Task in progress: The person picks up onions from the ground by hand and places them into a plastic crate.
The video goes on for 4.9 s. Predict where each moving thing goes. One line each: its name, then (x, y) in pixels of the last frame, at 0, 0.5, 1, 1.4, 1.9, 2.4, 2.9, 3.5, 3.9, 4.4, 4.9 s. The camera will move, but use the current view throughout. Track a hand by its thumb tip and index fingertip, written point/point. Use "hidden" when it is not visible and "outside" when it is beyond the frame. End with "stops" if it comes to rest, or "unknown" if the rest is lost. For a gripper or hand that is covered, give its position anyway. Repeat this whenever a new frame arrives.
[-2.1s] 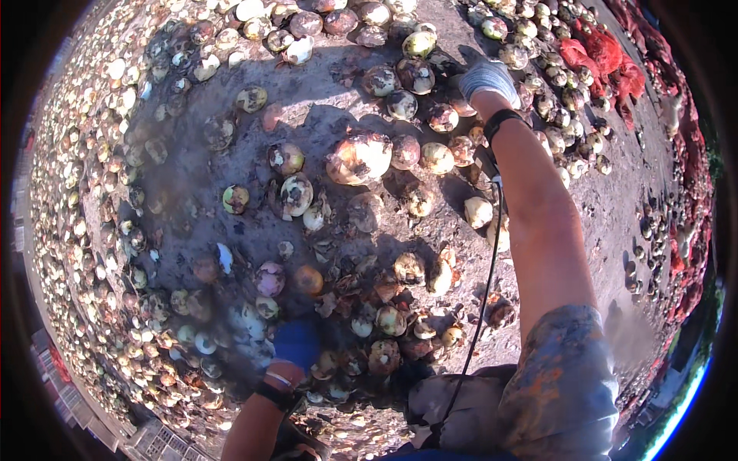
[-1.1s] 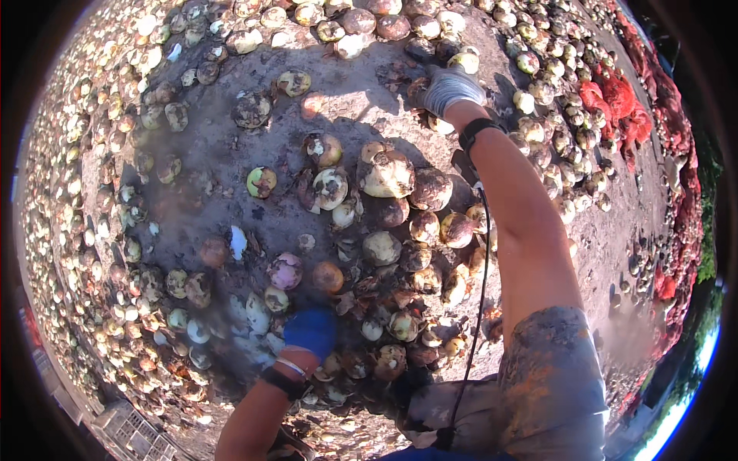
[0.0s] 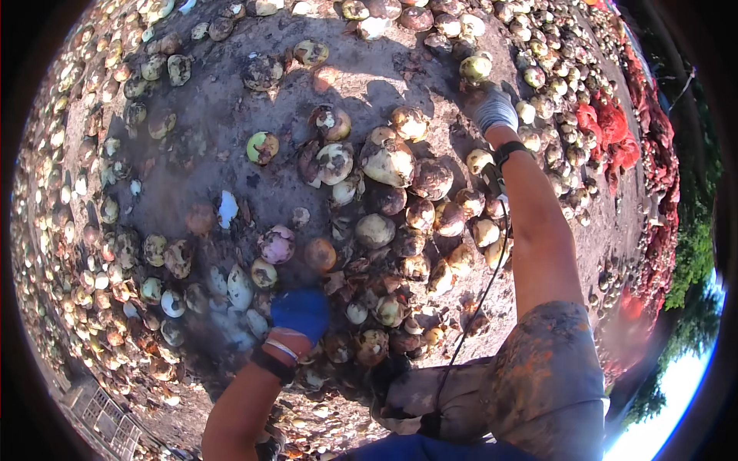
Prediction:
mottled brown onion: (430, 179) (432, 230) (393, 278) (362, 313) (329, 349) (335, 360) (209, 402) (166, 396) hidden hidden hidden
yellow onion with dark patches: hidden hidden hidden hidden hidden (357, 317) (237, 369) (129, 379) hidden hidden hidden
dirty cream onion: hidden (432, 175) (432, 175) (432, 175) (432, 175) (430, 186) (440, 196) (233, 334) hidden hidden hidden
left hand: (318, 304)/(317, 307) (319, 299)/(313, 294) (372, 337)/(360, 292) (365, 344)/(349, 294) (334, 333)/(344, 315) (336, 339)/(351, 287) (210, 396)/(229, 331) (130, 398)/(115, 355) unknown
right hand: (467, 104)/(478, 89) (448, 236)/(439, 197) (367, 362)/(359, 318) (410, 309)/(404, 291) (436, 225)/(442, 197) (405, 236)/(412, 191) (466, 172)/(427, 167) (189, 319)/(207, 316) unknown

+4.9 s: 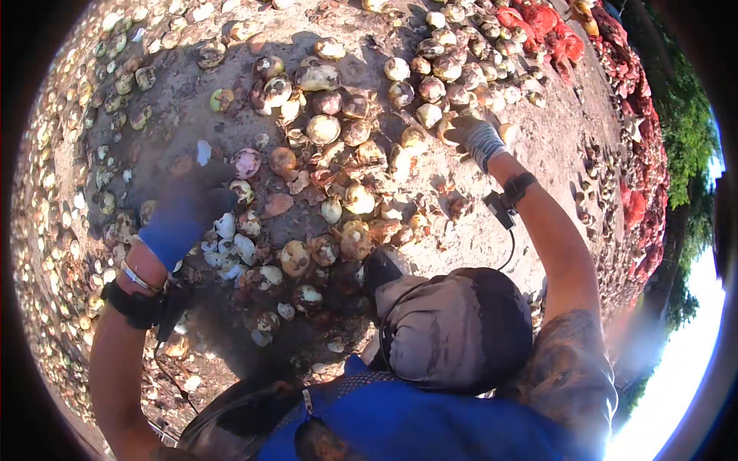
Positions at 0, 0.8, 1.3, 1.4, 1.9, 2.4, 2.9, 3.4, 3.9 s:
large split pale onion: (317, 76) (317, 76) (314, 55) (312, 47) (283, 58) (283, 58) (283, 58) (283, 58) hidden
round pale onion: (323, 129) (323, 129) (323, 129) (323, 129) (323, 129) (316, 129) (344, 137) (340, 207) (301, 219)
tan onion: hidden hidden hidden hidden hidden (303, 219) (308, 235) (315, 236) (323, 236)
left hand: (222, 203)/(230, 180) (335, 244)/(328, 221) (339, 246)/(332, 239) (333, 246)/(329, 243) (336, 239)/(332, 214) (304, 207)/(303, 197) (308, 212)/(297, 188) (352, 220)/(339, 182) (309, 214)/(309, 194)
right hand: (438, 128)/(445, 120) (368, 65)/(374, 46) (308, 57)/(317, 42) (321, 44)/(325, 36) (402, 130)/(399, 110) (324, 154)/(313, 123) (356, 121)/(327, 126) (342, 206)/(335, 208) (424, 83)/(431, 70)

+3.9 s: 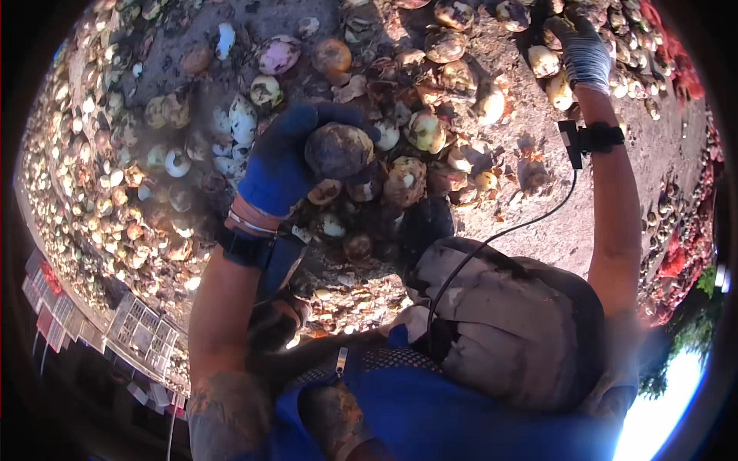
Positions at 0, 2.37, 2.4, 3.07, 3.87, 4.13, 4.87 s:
round pale onion: (339, 151) hidden hidden (162, 302) hidden hidden hidden
yellow and reddish onion: hidden (342, 184) (347, 181) (156, 266) hidden hidden hidden
left hand: (352, 147)/(359, 118) (359, 258)/(365, 242) (361, 256)/(369, 237) (161, 293)/(161, 254) (119, 365)/(122, 359) (98, 259)/(95, 242) (321, 191)/(327, 158)
right hand: (548, 26)/(559, 15) (343, 192)/(314, 151) (349, 188)/(320, 146) (400, 131)/(393, 91) (297, 93)/(269, 71) outside (567, 22)/(579, 13)

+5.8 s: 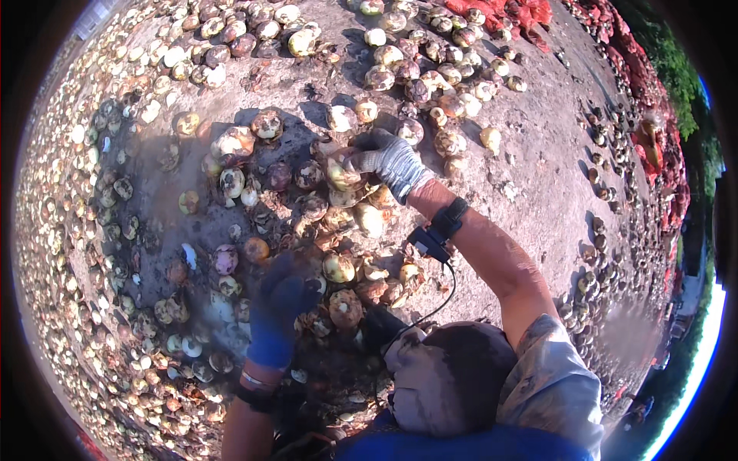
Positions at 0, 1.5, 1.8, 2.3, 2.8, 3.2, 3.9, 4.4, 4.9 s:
speckled cream and brown onion: hidden hidden hidden hidden (407, 113) (379, 160) (323, 184) stops
left hand: (300, 284)/(295, 260) (295, 297)/(278, 263) (294, 301)/(279, 265) (292, 299)/(282, 265) (298, 302)/(286, 273) (304, 299)/(291, 275) (305, 299)/(287, 268) (305, 296)/(293, 274) (306, 289)/(297, 271)
right hand: (347, 165)/(350, 152) (316, 181)/(316, 161) (392, 81)/(402, 55) (402, 92)/(405, 77) (421, 104)/(400, 95) (394, 121)/(368, 130) (471, 126)/(486, 117) (413, 82)/(426, 75) (384, 59)/(399, 48)

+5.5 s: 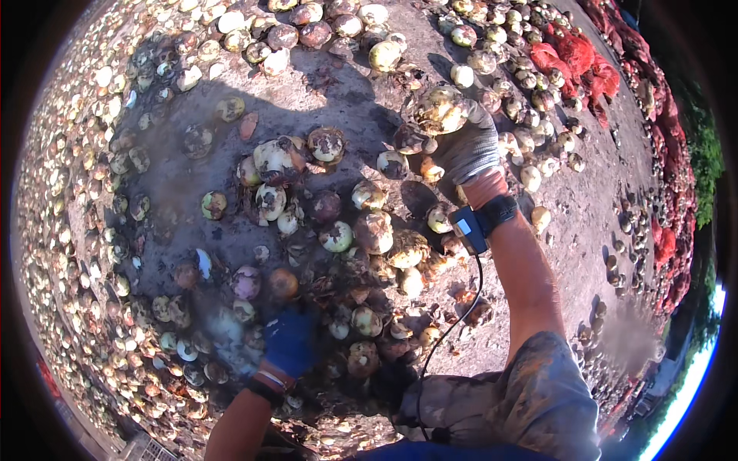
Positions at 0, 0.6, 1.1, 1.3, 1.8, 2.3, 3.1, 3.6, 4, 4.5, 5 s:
muddy yellowish onion: (438, 111) (355, 138) (325, 173) (325, 173) (325, 173) (325, 173) (325, 173) (325, 173) (325, 173) (325, 173) hidden
left hand: (327, 331)/(315, 313) (329, 329)/(320, 302) (331, 329)/(323, 304) (331, 326)/(319, 296) (330, 325)/(320, 297) (330, 320)/(321, 297) (326, 324)/(315, 291) (329, 324)/(317, 293) (323, 324)/(315, 297) (328, 321)/(318, 292) (322, 325)/(315, 304)
right hand: (473, 106)/(444, 91) (352, 135)/(348, 108) (343, 127)/(348, 118) (348, 136)/(351, 129) (342, 242)/(333, 210) (450, 229)/(458, 211) (390, 200)/(392, 175) (380, 189)/(384, 159) (324, 176)/(320, 145) (430, 266)/(426, 255) (385, 316)/(364, 301)

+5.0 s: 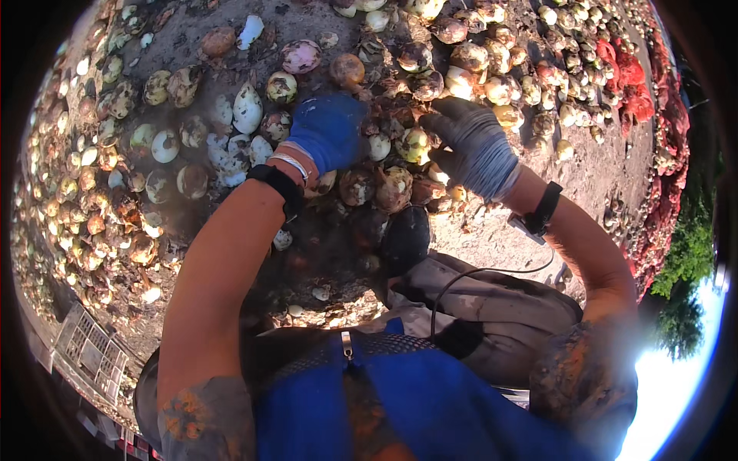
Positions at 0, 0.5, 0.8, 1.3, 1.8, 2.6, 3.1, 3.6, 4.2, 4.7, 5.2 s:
left hand: (360, 140)/(358, 117) (222, 197)/(219, 153) (173, 265)/(158, 232) (189, 277)/(168, 249) (160, 299)/(136, 276) (130, 275)/(118, 263) (125, 210)/(116, 192) (134, 188)/(136, 182) (136, 202)/(134, 201) (118, 190)/(118, 191) (99, 106)/(95, 87)
right hand: (440, 147)/(426, 123) (389, 182)/(370, 168) (386, 142)/(360, 110) (287, 227)/(274, 223) (342, 90)/(329, 60) (315, 273)/(288, 259) (321, 67)/(327, 51) unknown

